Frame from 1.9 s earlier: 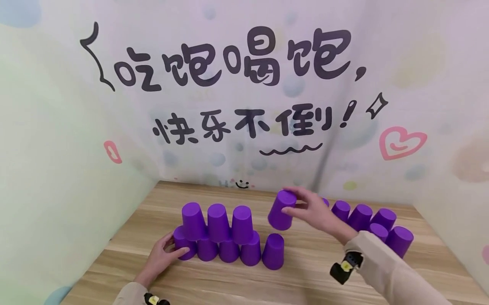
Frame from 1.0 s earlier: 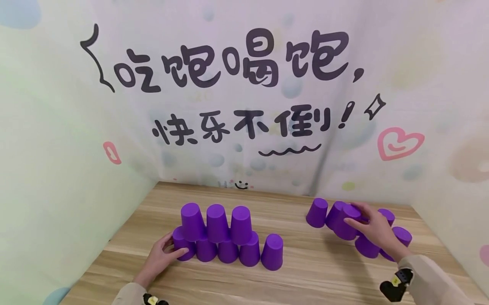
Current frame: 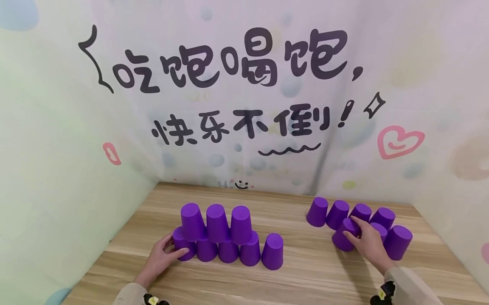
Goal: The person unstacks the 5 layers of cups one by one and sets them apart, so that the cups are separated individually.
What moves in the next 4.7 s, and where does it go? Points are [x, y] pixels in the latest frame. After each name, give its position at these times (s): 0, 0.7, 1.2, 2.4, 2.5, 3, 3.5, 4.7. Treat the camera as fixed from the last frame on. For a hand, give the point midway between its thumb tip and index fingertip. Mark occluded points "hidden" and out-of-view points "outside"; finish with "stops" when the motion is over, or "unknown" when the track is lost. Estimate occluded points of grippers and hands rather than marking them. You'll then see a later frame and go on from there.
purple plastic cup: [241, 225] [241, 225] [241, 225] [241, 225] [241, 224] [262, 206] [309, 199] [323, 230]
right hand: [347, 224] [350, 219] [328, 178] [238, 214] [238, 213] [263, 195] [309, 188] [324, 219]

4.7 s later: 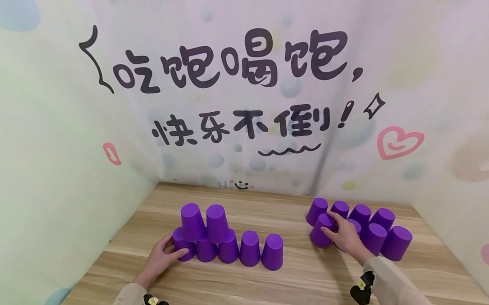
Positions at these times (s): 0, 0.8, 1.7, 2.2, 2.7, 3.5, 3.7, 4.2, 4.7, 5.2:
purple plastic cup: [217, 223] [217, 223] [217, 223] [217, 223] [217, 223] [247, 198] [264, 194] [321, 199] [388, 223] [414, 254]
right hand: [323, 219] [326, 221] [283, 180] [226, 194] [213, 215] [246, 191] [263, 188] [321, 191] [391, 213] [415, 243]

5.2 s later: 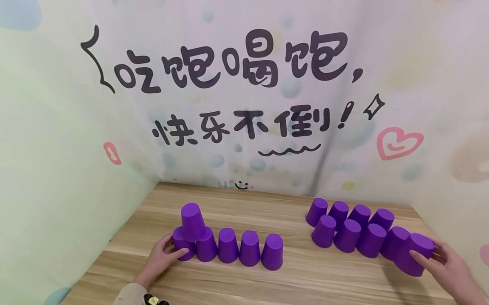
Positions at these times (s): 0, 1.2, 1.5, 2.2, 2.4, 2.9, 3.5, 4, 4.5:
purple plastic cup: [413, 254] [413, 268] [414, 268] [407, 275] stops
purple plastic cup: [193, 221] [193, 221] [193, 221] [193, 221] [193, 221] [193, 221] [193, 221] [193, 222] [209, 197]
right hand: [415, 244] [416, 260] [418, 259] [414, 190] [377, 165] [272, 153] [198, 201] [188, 212] [205, 187]

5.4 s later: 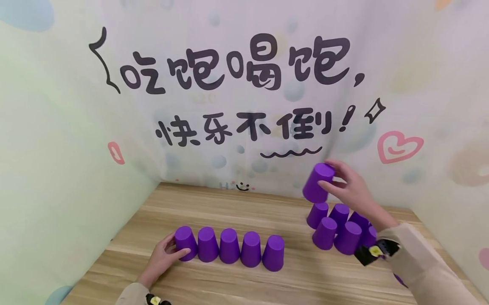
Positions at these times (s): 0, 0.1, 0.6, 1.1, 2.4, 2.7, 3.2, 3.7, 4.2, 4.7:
purple plastic cup: [318, 183] [330, 190] [379, 237] [391, 266] [391, 265] [394, 260] stops
purple plastic cup: [273, 253] [273, 253] [273, 253] [273, 253] [273, 253] [273, 253] [273, 253] [275, 251] [275, 251] [303, 243]
right hand: [320, 172] [332, 179] [383, 225] [391, 256] [396, 254] [394, 229] [321, 209] [272, 237] [272, 242] [301, 234]

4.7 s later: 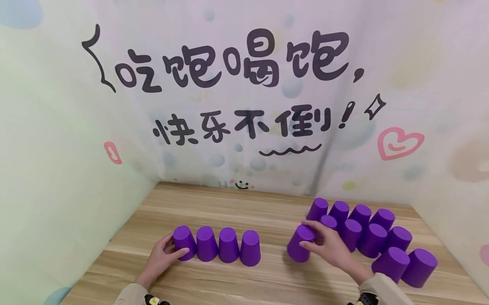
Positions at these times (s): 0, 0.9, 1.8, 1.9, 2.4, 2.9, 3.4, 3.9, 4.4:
purple plastic cup: [301, 243] [361, 259] stops
purple plastic cup: [250, 248] [250, 248] [250, 248] [250, 248] [250, 248] [250, 248] [250, 248] [251, 247] [262, 246]
right hand: [300, 233] [360, 247] [361, 248] [361, 248] [364, 222] [299, 212] [251, 235] [249, 238] [261, 237]

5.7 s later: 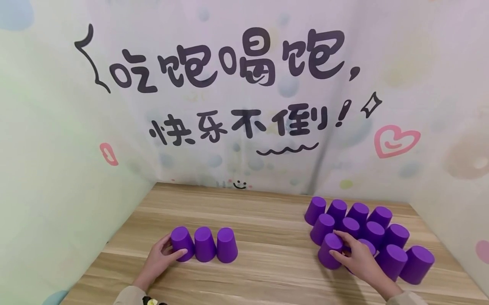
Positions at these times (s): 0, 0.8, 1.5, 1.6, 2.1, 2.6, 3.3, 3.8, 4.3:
purple plastic cup: [227, 245] [227, 245] [227, 245] [227, 245] [226, 245] [230, 243] [279, 210] [292, 210] [294, 211]
right hand: [330, 241] [335, 231] [262, 210] [249, 215] [222, 235] [227, 234] [278, 202] [292, 201] [296, 203]

